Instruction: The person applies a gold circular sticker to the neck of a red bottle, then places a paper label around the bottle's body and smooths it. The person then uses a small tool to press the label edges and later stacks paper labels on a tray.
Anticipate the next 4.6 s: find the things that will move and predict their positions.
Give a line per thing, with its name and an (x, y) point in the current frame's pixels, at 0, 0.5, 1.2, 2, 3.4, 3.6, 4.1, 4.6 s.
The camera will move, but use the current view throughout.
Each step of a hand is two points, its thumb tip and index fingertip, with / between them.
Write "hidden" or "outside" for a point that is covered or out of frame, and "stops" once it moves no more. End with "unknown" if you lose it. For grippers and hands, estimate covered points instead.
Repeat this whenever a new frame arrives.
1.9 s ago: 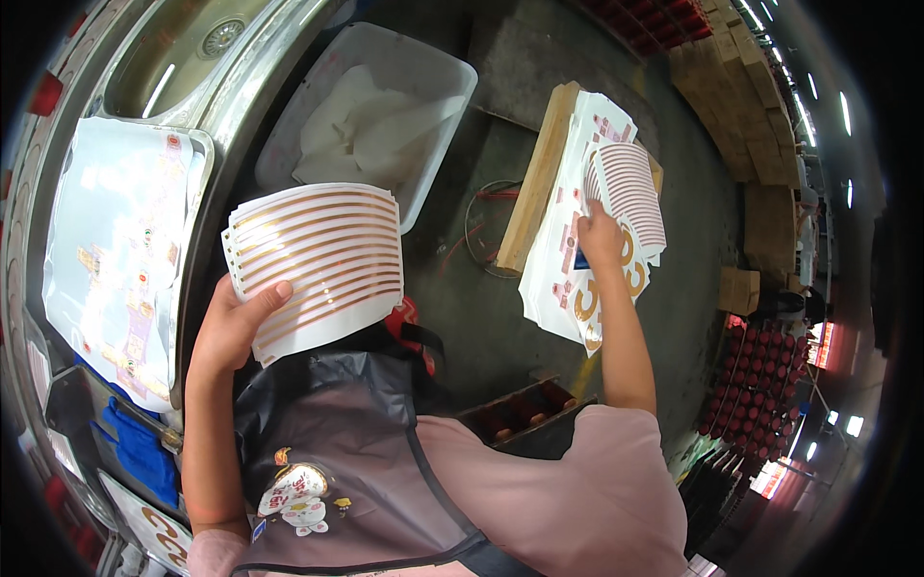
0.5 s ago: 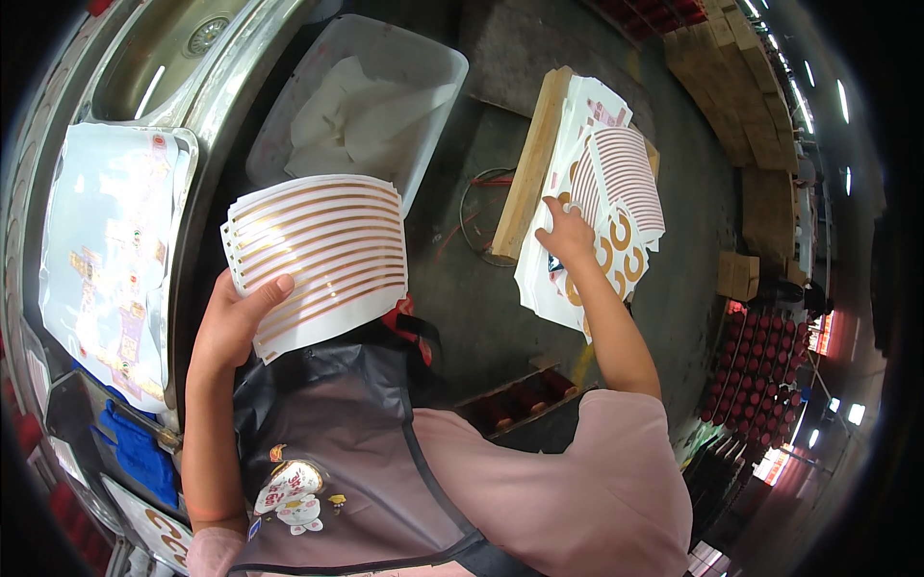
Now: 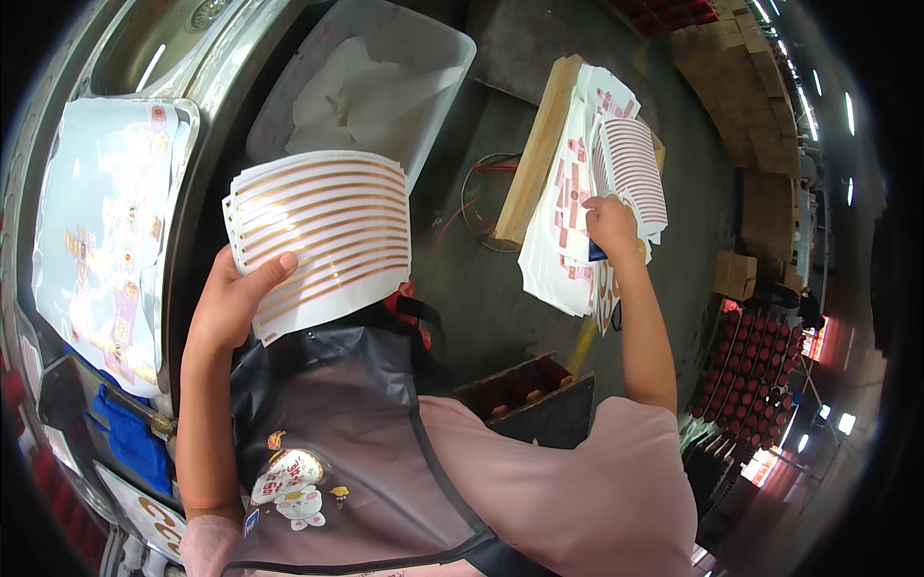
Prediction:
stack of gold-striped decal sheets: (321, 242) (316, 244) (318, 250) (316, 254) (328, 256) (333, 256) (342, 260) (342, 261)
stack of pink-patterned label sheets: (569, 209) (561, 213) (559, 219) (561, 207) (594, 192) (585, 196) (535, 168) (522, 179)
small blue squeegee: (596, 250) (587, 261) (577, 256) (562, 261) (628, 234) (621, 240) (493, 280) (569, 285)
left hand: (290, 257)/(292, 231) (288, 260)/(291, 235) (294, 268)/(295, 240) (291, 271)/(294, 244) (307, 272)/(309, 244) stops
right hand: (593, 212)/(586, 208) (564, 241)/(576, 222) (554, 235)/(566, 223) (557, 227)/(562, 224) (610, 197)/(609, 200) (602, 198)/(599, 202) (485, 230)/(505, 228) (498, 269)/(509, 227)

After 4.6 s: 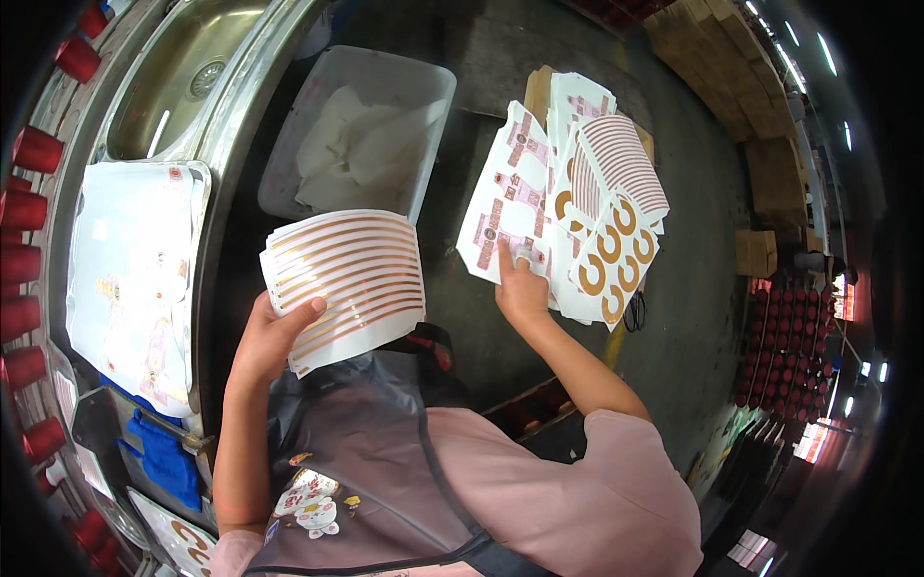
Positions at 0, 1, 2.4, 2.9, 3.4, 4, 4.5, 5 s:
stack of gold-striped decal sheets: (346, 287) (341, 283) (353, 271) (346, 269) (341, 275) (335, 278) (244, 345) (170, 377)
stack of pink-patterned label sheets: (511, 195) (651, 185) (566, 200) (565, 203) (579, 200) (643, 108) outside (239, 31)
small blue squeegee: (565, 285) (728, 260) hidden (480, 292) (512, 225) (638, 262) (388, 11) (196, 118)
left hand: (320, 301)/(321, 280) (315, 297)/(317, 274) (322, 285)/(321, 264) (310, 285)/(310, 262) (301, 293)/(303, 266) (294, 311)/(295, 276) (228, 400)/(226, 345) (175, 448)/(158, 402)
right hand: (503, 284)/(507, 242) (733, 198)/(730, 192) (500, 246)/(518, 212) (477, 242)/(482, 238) (537, 199)/(521, 202) (674, 194)/(661, 183) outside (192, 67)/(194, 75)

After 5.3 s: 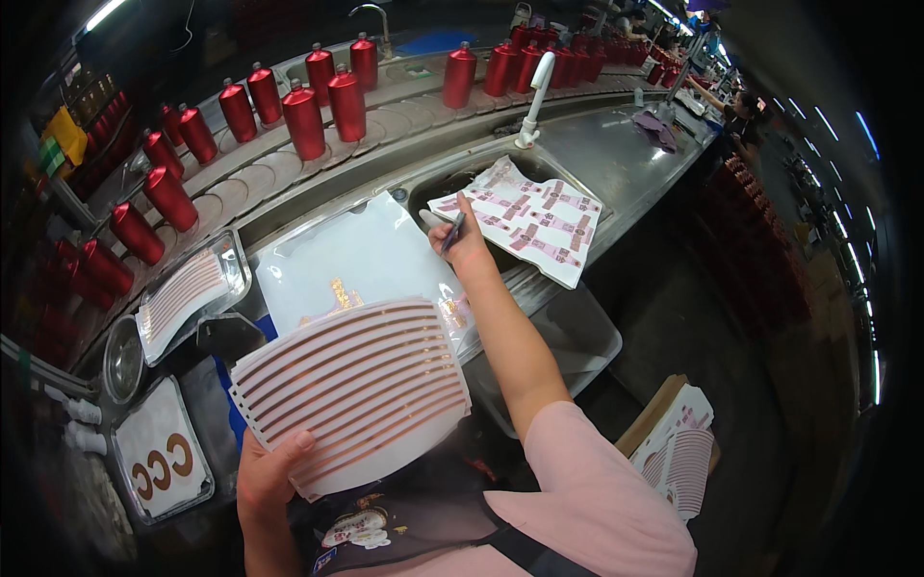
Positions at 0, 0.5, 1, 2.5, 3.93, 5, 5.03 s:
stack of gold-striped decal sheets: (355, 394) (368, 271) (480, 218) (501, 213) (497, 215) (493, 195) (493, 200)
stack of pink-patterned label sheets: (523, 216) (522, 222) (541, 210) (499, 203) (495, 220) (498, 204) (498, 207)
small blue squeegee: (453, 232) hidden hidden (545, 259) (522, 258) (537, 224) (541, 218)
left hand: (305, 439)/(298, 392) (314, 291)/(323, 271) (458, 201)/(463, 204) (480, 223)/(459, 214) (227, 323)/(226, 305) (160, 482)/(162, 460) (158, 487)/(160, 468)
right hand: (465, 193)/(435, 210) (584, 261)/(566, 237) (551, 263)/(537, 252) (512, 265)/(512, 258) (498, 249)/(497, 219) (512, 201)/(519, 198) (517, 194)/(524, 195)

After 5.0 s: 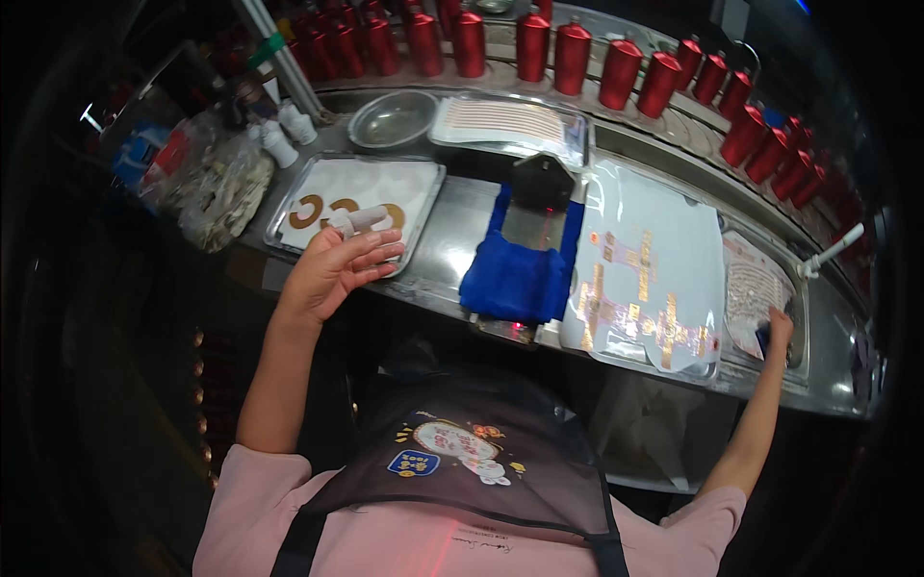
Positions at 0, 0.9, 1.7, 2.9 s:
small blue squeegee: (764, 339) (687, 472) hidden (645, 449)
left hand: (374, 232)/(384, 220) (389, 341)/(385, 338) (363, 364)/(366, 354) (386, 337)/(377, 335)
right hand: (768, 305)/(769, 311) (680, 436)/(676, 443) (505, 375)/(511, 368) (657, 430)/(656, 431)

